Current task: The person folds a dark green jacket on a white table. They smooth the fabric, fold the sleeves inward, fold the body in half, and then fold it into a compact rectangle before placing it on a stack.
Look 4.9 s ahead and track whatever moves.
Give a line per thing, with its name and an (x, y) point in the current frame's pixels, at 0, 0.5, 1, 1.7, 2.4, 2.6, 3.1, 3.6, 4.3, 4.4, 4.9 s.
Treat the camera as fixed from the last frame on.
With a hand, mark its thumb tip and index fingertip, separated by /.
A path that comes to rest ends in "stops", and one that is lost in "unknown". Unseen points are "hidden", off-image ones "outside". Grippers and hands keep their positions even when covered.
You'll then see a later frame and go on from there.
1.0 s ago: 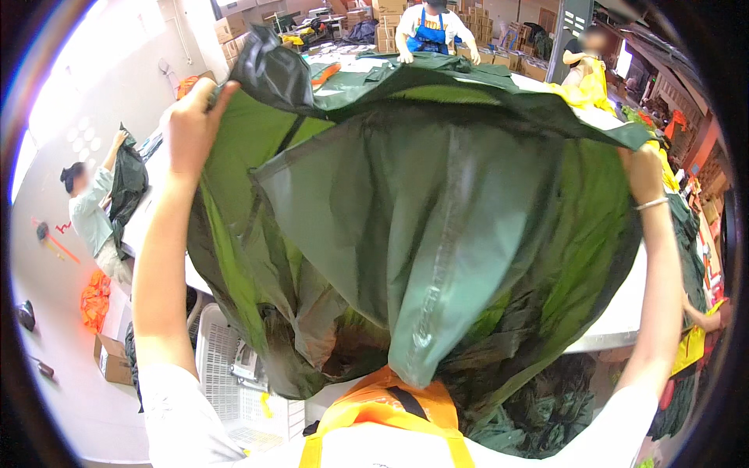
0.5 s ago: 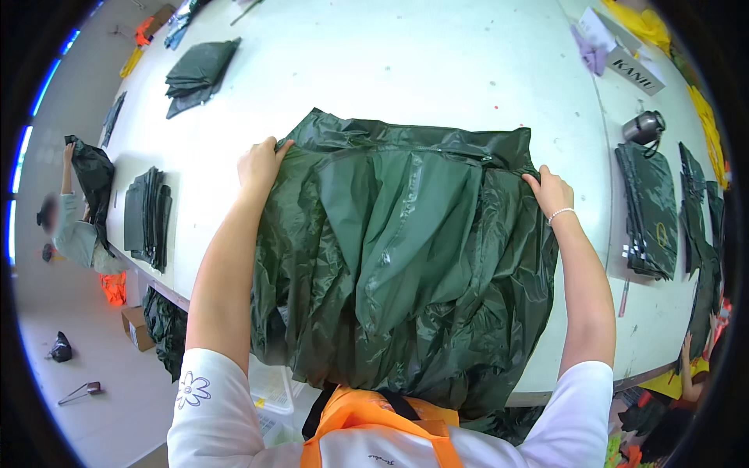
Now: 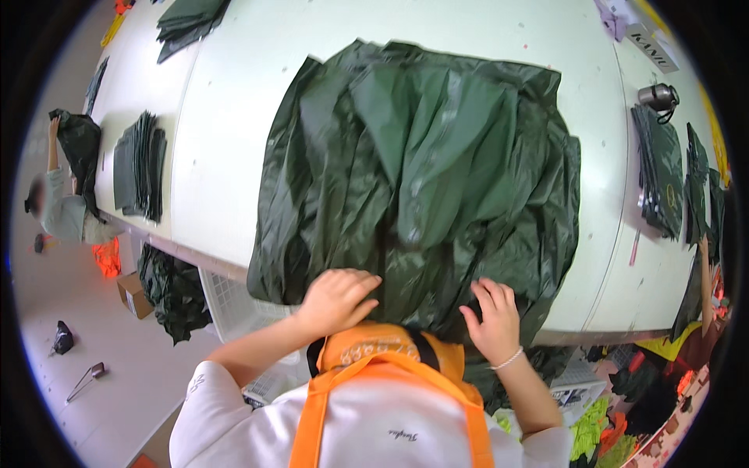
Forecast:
dark green hooded jacket: (415, 193) (414, 216) (411, 229) (418, 221) (413, 201) (412, 210) (420, 186) (413, 193) (404, 204) (413, 204) (434, 191)
left hand: (371, 306)/(377, 281) (306, 297)/(262, 275) (257, 270)/(246, 259) (260, 270)/(248, 259) (395, 238)/(403, 237) (391, 238)/(411, 232) (361, 217)/(399, 188) (425, 268)/(424, 257) (398, 236)/(393, 202) (378, 207)/(356, 159) (334, 163)/(341, 158)
right hand: (464, 312)/(473, 286) (466, 326)/(517, 321) (523, 325)/(529, 316) (554, 327)/(565, 321) (444, 227)/(445, 226) (461, 234)/(453, 219) (485, 233)/(484, 229) (467, 278)/(480, 241) (503, 191)/(497, 181) (541, 245)/(539, 215) (532, 203)/(552, 186)

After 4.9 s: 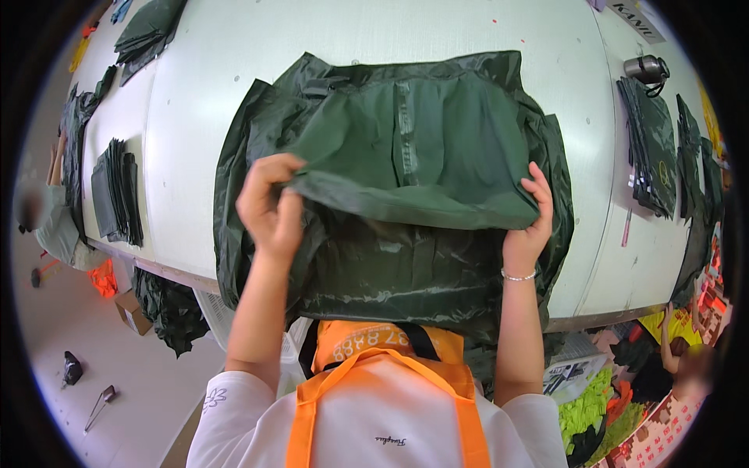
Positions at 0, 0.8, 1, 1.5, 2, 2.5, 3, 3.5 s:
dark green hooded jacket: (396, 197) (397, 197) (399, 197) (365, 198) (359, 206) (368, 204) (409, 204) (417, 198)
left hand: (283, 180)/(289, 174) (366, 227)/(370, 202) (400, 235)/(406, 209) (396, 236)/(404, 226) (351, 226)/(338, 205) (280, 164)/(272, 163) (325, 159)/(320, 142) (390, 223)/(387, 176)
right hand: (511, 194)/(533, 175) (503, 195)/(504, 180) (504, 182)/(511, 169) (504, 167)/(500, 158) (485, 178)/(492, 147) (430, 248)/(413, 215) (383, 269)/(391, 245) (474, 182)/(476, 161)

